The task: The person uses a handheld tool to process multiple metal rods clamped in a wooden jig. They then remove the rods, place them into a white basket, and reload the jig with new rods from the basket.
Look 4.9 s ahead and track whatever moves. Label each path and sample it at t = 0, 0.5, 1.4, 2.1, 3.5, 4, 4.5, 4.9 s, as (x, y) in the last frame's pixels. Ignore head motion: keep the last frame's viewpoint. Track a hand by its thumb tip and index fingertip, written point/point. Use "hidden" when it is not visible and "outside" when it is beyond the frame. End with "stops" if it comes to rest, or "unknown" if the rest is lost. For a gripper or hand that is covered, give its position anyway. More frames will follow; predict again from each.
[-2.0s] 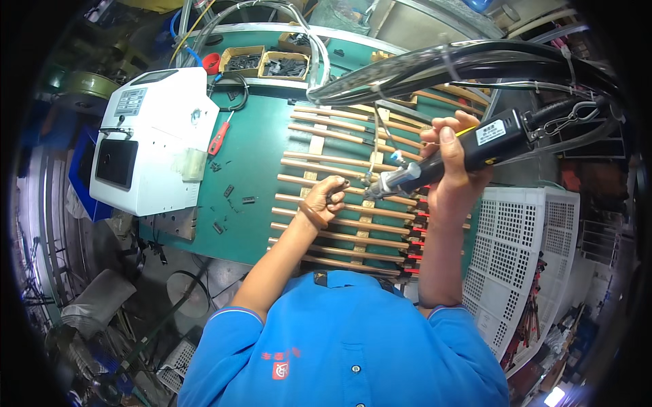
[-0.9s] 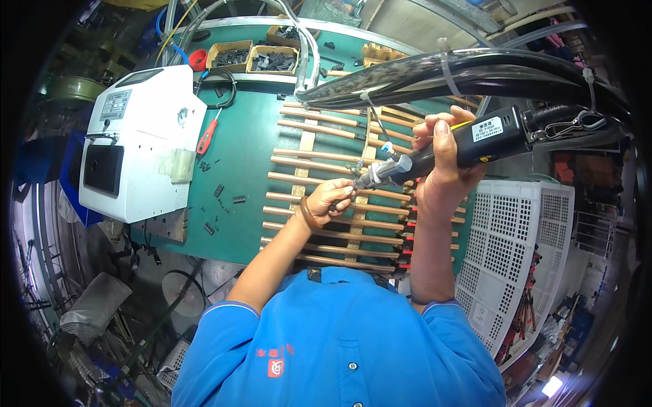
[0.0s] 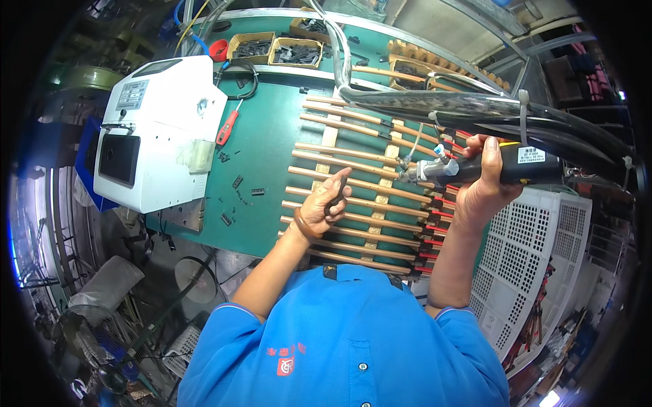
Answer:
black electric screwdriver: (497, 166) (494, 165) (463, 155) (482, 136) (459, 141) (447, 137) (517, 150) (503, 173)
small black plastic clip: (341, 179) (340, 173) (378, 152) hidden hidden hidden (380, 158) (380, 158)
left hand: (335, 183)/(349, 172) (332, 181)/(343, 171) (370, 159)/(369, 149) (377, 162)/(369, 156) (372, 156)/(368, 153) (376, 158)/(376, 152) (337, 143)/(352, 148) (333, 169)/(343, 170)
right hand: (487, 139)/(496, 134) (481, 138)/(496, 122) (469, 123)/(490, 122) (460, 119)/(472, 108) (438, 122)/(456, 109) (429, 139)/(439, 115) (506, 123)/(520, 112) (490, 145)/(499, 138)

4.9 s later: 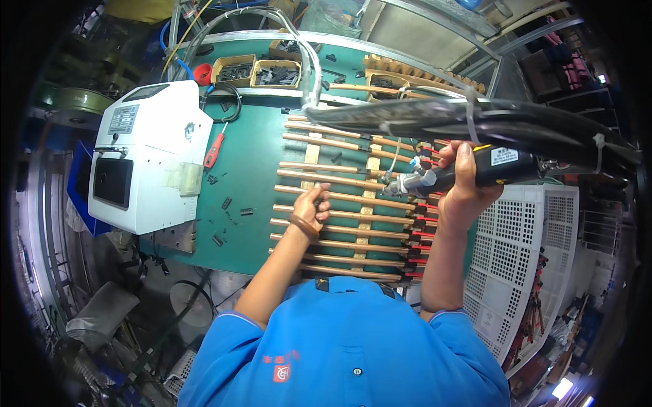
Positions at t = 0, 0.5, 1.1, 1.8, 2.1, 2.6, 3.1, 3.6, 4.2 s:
black electric screwdriver: (477, 170) (478, 171) (472, 178) (469, 172) (469, 169) (464, 170) (460, 172) (458, 170) (435, 169)
small black plastic clip: (329, 176) (332, 183) (347, 191) (355, 202) (346, 213) (348, 201) (350, 182) (356, 178) (358, 179)
left hand: (317, 184)/(327, 185) (328, 181)/(333, 170) (342, 188)/(348, 181) (353, 201)/(360, 189) (344, 212)/(349, 205) (349, 194)/(349, 200) (354, 179)/(350, 185) (356, 181)/(351, 184) (354, 185)/(351, 176)
right hand: (461, 145)/(470, 137) (464, 148)/(464, 143) (453, 152)/(465, 152) (449, 148)/(466, 134) (451, 146)/(466, 133) (445, 145)/(463, 132) (441, 146)/(460, 135) (439, 147)/(456, 134) (426, 151)/(445, 139)

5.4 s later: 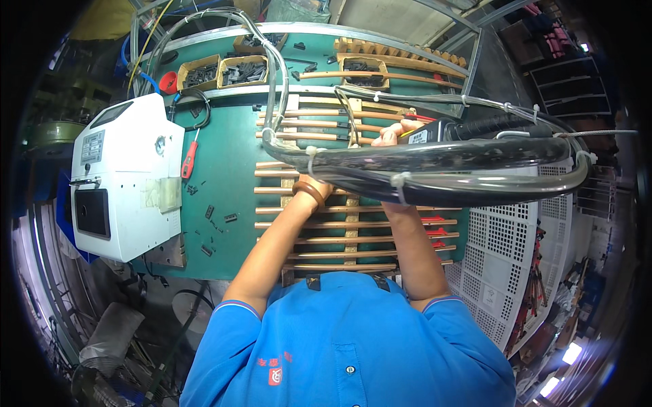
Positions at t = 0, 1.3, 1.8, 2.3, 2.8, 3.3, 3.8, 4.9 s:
black electric screwdriver: (418, 138) (472, 170) (457, 169) (452, 167) (437, 176) (436, 174) (421, 178) (404, 173)
small black plastic clip: hidden (327, 199) (321, 204) (332, 193) (339, 188) (342, 188) (342, 188) hidden
left hand: (336, 171)/(332, 166) (335, 206)/(337, 183) (314, 204)/(323, 194) (333, 192)/(332, 191) (341, 192)/(338, 188) (336, 193)/(337, 189) (336, 194)/(339, 189) (343, 189)/(340, 176)
right hand: (384, 148)/(395, 129) (448, 147)/(465, 130) (432, 149)/(447, 134) (424, 146)/(442, 131) (414, 152)/(432, 143) (408, 154)/(429, 141) (404, 158)/(426, 152) (403, 176)/(385, 154)

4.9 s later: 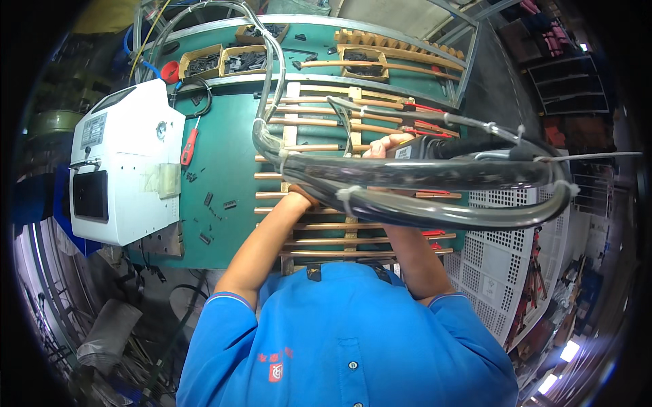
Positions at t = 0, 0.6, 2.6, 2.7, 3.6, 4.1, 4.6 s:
black electric screwdriver: (405, 153) (487, 146) (416, 180) (416, 180) (410, 167) (447, 158) (489, 183)
small black plastic clip: hidden (313, 190) (343, 193) stops
left hand: (343, 174)/(341, 161) (321, 195)/(321, 173) (339, 198)/(339, 191) (339, 198)/(339, 191) (340, 194)/(339, 177) (340, 195)/(338, 179) (206, 222)/(201, 216)
right hand: (405, 156)/(386, 135) (467, 126)/(480, 111) (396, 163)/(410, 156) (395, 163)/(412, 156) (408, 174)/(382, 174) (421, 139)/(436, 127) (477, 157)/(488, 140)

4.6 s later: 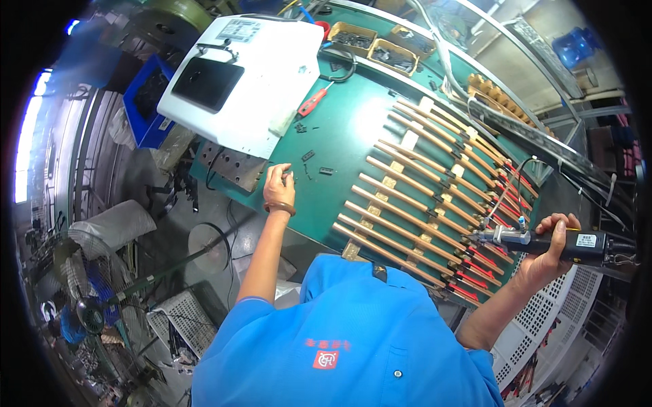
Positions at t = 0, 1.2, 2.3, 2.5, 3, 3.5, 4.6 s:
black electric screwdriver: (560, 244) (553, 242) (525, 239) (526, 232) (515, 232) (503, 234) (547, 245)
small black plastic clip: (326, 171) (326, 172) (423, 224) stops
left hand: (293, 175)/(292, 167) (320, 172)/(323, 165) (417, 226)/(420, 222) (417, 225)/(421, 220) (418, 225)/(420, 219) (417, 226)/(420, 220) (419, 225)/(425, 213)
right hand: (560, 220)/(570, 212) (548, 218)/(561, 210) (514, 221)/(531, 216) (516, 213)/(531, 209) (504, 213)/(520, 209) (492, 216)/(510, 212) (543, 216)/(559, 212)

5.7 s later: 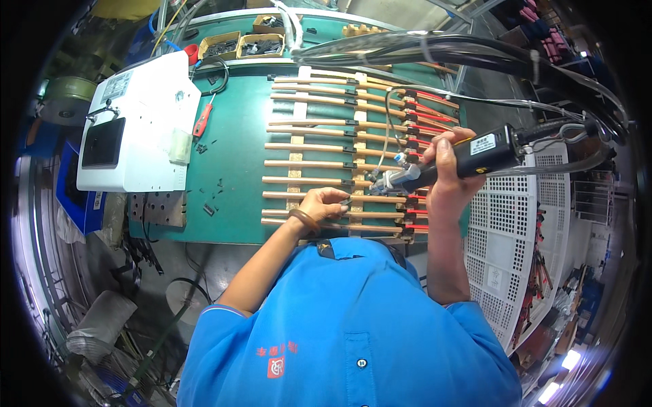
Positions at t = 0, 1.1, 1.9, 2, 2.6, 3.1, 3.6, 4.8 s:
black electric screwdriver: (461, 162) (439, 170) (438, 171) (438, 171) (426, 173) (423, 174) (410, 186) (483, 173)
small black plastic clip: (344, 202) hidden (346, 198) (347, 198) (349, 198) (349, 198) (349, 198) (336, 225)
left hand: (343, 206)/(345, 194) (329, 198)/(338, 185) (340, 202)/(340, 194) (341, 202)/(341, 196) (345, 201)/(347, 196) (347, 202)/(346, 196) (344, 203)/(340, 196) (215, 201)/(207, 199)
right hand: (441, 143)/(453, 129) (419, 156)/(435, 142) (419, 158)/(434, 144) (418, 158)/(434, 144) (399, 161)/(422, 147) (402, 160)/(421, 149) (387, 174)/(402, 164) (468, 149)/(479, 134)

